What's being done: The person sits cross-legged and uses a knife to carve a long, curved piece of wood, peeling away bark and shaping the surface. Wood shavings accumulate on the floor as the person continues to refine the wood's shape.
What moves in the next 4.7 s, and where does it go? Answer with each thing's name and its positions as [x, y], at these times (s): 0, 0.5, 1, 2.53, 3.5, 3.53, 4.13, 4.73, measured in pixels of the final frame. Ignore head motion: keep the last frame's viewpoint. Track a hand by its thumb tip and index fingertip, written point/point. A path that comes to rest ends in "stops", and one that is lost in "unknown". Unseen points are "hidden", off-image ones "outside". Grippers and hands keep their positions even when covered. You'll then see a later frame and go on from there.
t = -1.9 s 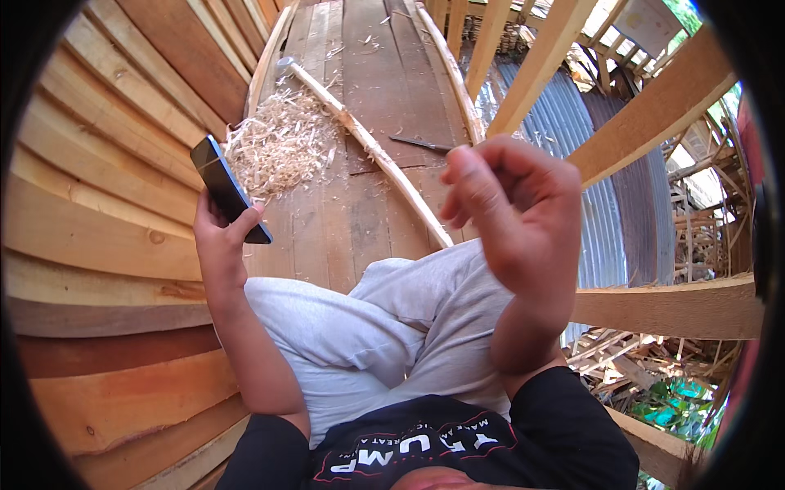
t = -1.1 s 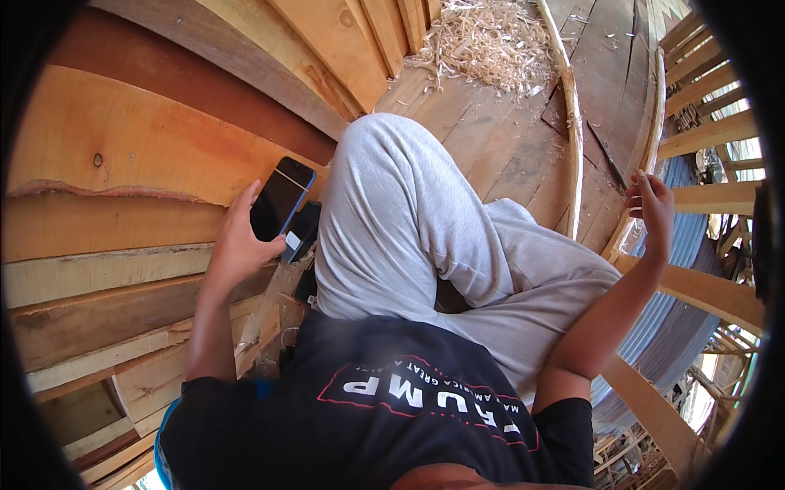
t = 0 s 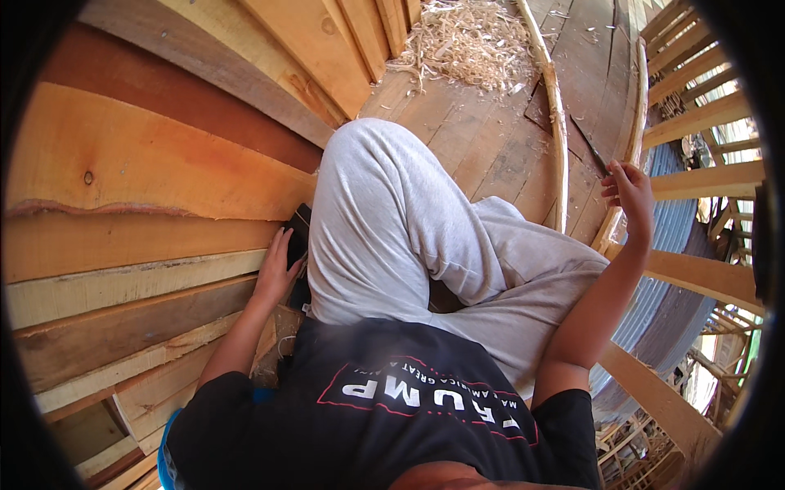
long peeled wooden stick: [557, 110] [557, 110] [553, 103] outside outside outside outside outside
dark carving knife: [590, 146] [590, 146] [590, 146] [588, 143] [538, 112] [538, 111] [513, 86] [527, 89]
left hand: [298, 261]/[289, 229] [297, 260]/[287, 225] [274, 202]/[266, 168] [551, 26]/outside outside outside outside outside
right hand: [613, 161]/[607, 169] [585, 169]/[586, 180] [550, 177]/[554, 174] [590, 166]/[593, 160] [535, 115]/[525, 131] [535, 116]/[523, 133] [531, 103]/[515, 125] [530, 100]/[530, 130]

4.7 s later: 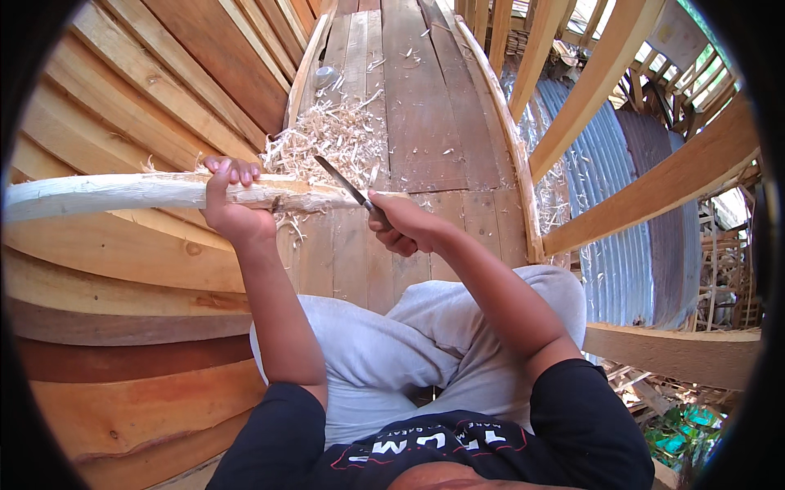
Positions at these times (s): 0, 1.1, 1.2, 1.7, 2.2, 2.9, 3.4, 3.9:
long peeled wooden stick: [196, 191] [217, 196] [223, 196] [232, 204] [223, 198] [213, 187] [230, 199] [222, 192]
dark carving knife: [357, 195] [382, 179] [391, 180] [349, 180] [354, 193] [367, 177] [398, 169] [361, 167]
left hand: [227, 166]/[215, 169] [272, 174]/[258, 172] [271, 175]/[258, 172] [278, 180]/[261, 177] [252, 175]/[241, 176] [215, 170]/[207, 139] [257, 203]/[247, 161] [238, 194]/[243, 168]
right hand: [372, 194]/[388, 223] [394, 182]/[397, 214] [402, 179]/[401, 211] [392, 186]/[395, 207] [379, 193]/[383, 218] [388, 180]/[383, 207] [415, 171]/[415, 194] [395, 166]/[396, 197]

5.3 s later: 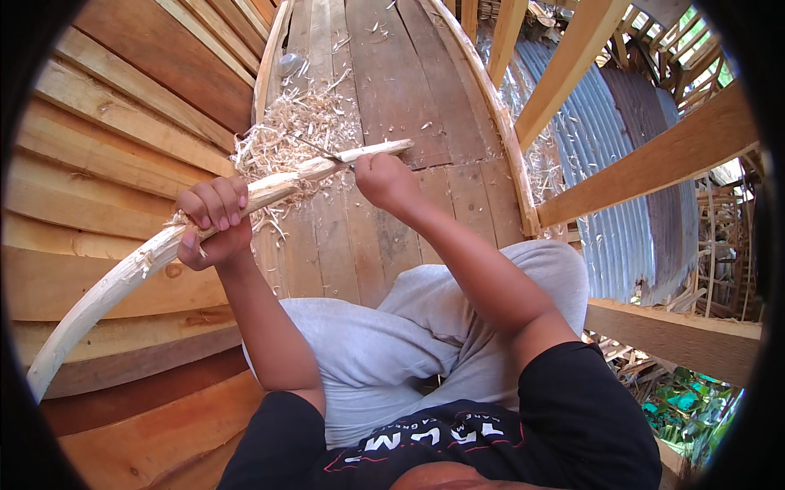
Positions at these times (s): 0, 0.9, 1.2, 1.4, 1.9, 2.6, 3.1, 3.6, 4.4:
long peeled wooden stick: [190, 230] [181, 241] [186, 239] [182, 248] [189, 238] [185, 241] [182, 236] [189, 235] [182, 238]
dark carving knife: [332, 158] [323, 164] [402, 151] [322, 166] [354, 148] [365, 156] [352, 157] [363, 156] [337, 161]
left hand: [188, 239]/[202, 225] [194, 236]/[206, 225] [215, 233]/[227, 221] [203, 244]/[214, 233] [209, 237]/[220, 224] [208, 240]/[218, 229] [198, 236]/[210, 226] [201, 234]/[211, 224] [193, 234]/[204, 224]
right hand: [364, 158]/[371, 179] [357, 158]/[364, 183] [408, 154]/[412, 162] [357, 160]/[366, 181] [377, 149]/[382, 169] [389, 152]/[398, 174] [374, 155]/[381, 177] [369, 155]/[375, 180] [368, 157]/[376, 181]

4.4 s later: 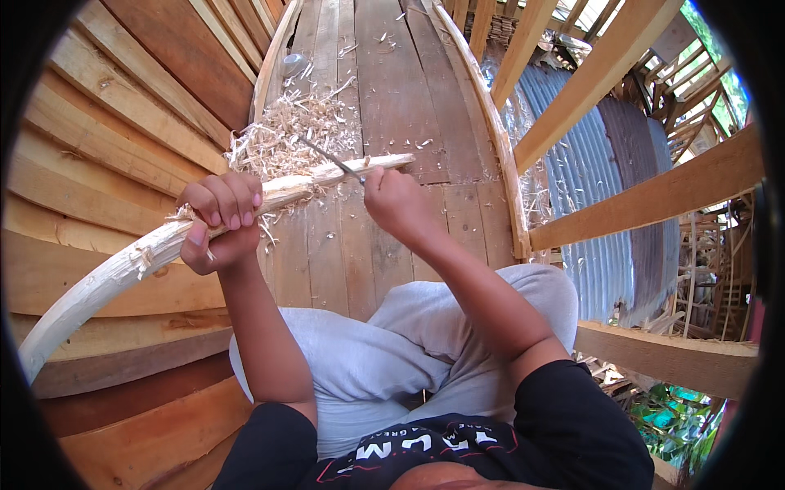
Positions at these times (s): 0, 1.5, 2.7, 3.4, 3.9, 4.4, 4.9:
long peeled wooden stick: [184, 233] [189, 235] [176, 218] stops
dark carving knife: [345, 168] [385, 163] [325, 171] [360, 170] [355, 169] [366, 166] [368, 166]
left hand: [197, 230]/[209, 220] [215, 244]/[226, 231] [184, 203]/[193, 201] [180, 215]/[192, 204] [183, 224]/[193, 209] [181, 211]/[193, 201] [178, 205]/[190, 199]
right hand: [379, 168]/[381, 192] [403, 164]/[407, 179] [370, 169]/[373, 190] [383, 174]/[387, 187] [381, 169]/[385, 186] [393, 166]/[394, 184] [392, 168]/[393, 186]

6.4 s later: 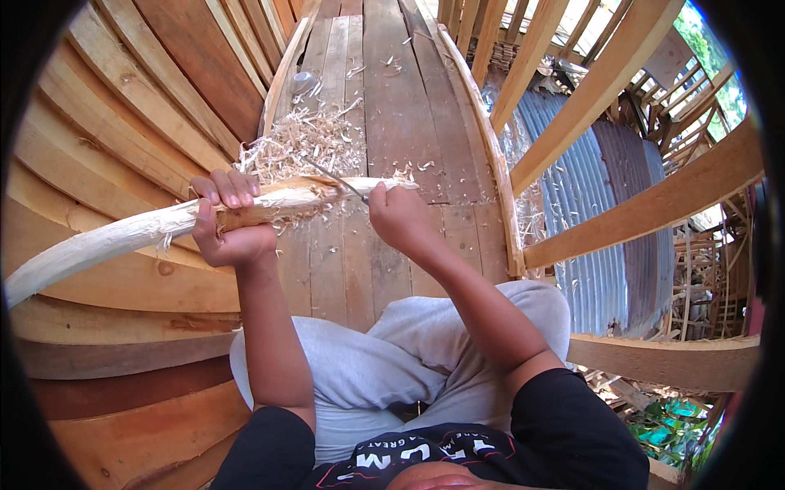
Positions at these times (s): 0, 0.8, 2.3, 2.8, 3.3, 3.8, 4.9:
long peeled wooden stick: [191, 217] [211, 215] [205, 212] [209, 212] [205, 206] [205, 208] [187, 213]
dark carving knife: [352, 189] [382, 187] [384, 186] [365, 185] [382, 181] [387, 184] [424, 191]
left hand: [205, 202]/[214, 200] [226, 220]/[236, 205] [220, 216]/[229, 202] [215, 215]/[224, 204] [209, 203]/[221, 198] [210, 201]/[219, 198] [243, 197]/[247, 191]
right hand: [382, 188]/[385, 209] [404, 188]/[406, 205] [403, 188]/[405, 203] [396, 187]/[399, 199] [400, 183]/[399, 203] [393, 184]/[395, 206] [423, 187]/[429, 200]

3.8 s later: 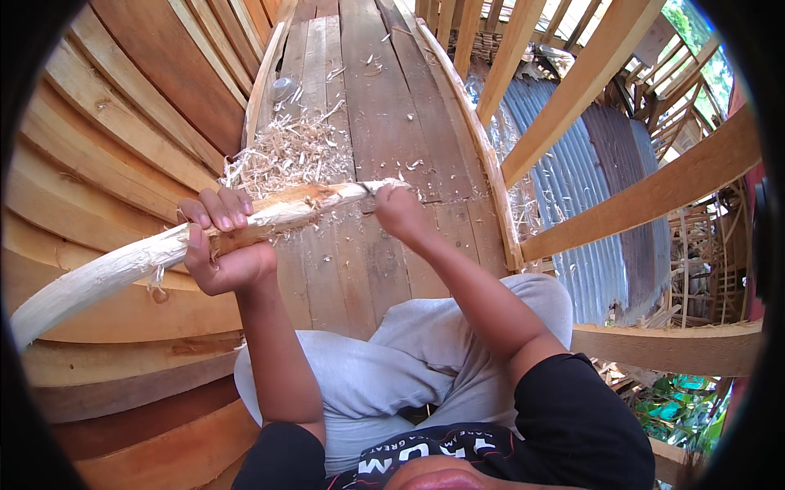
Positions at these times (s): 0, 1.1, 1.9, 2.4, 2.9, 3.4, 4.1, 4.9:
long peeled wooden stick: [186, 241] [169, 249] [183, 247] [183, 247] [186, 247] [190, 246] [165, 258] [158, 287]
dark carving knife: [369, 190] [408, 192] [382, 187] [383, 188] [378, 189] [375, 189] [403, 183] [408, 197]
left hand: [190, 234]/[200, 229] [222, 227]/[226, 219] [215, 232]/[222, 223] [206, 235]/[215, 227] [205, 235]/[211, 226] [206, 239]/[213, 228] [193, 246]/[195, 232] [112, 323]/[113, 300]
right hand: [375, 190]/[380, 211] [406, 188]/[413, 201] [398, 188]/[403, 201] [400, 190]/[402, 201] [399, 188]/[403, 200] [405, 190]/[408, 202] [423, 180]/[432, 189] [438, 199]/[433, 193]

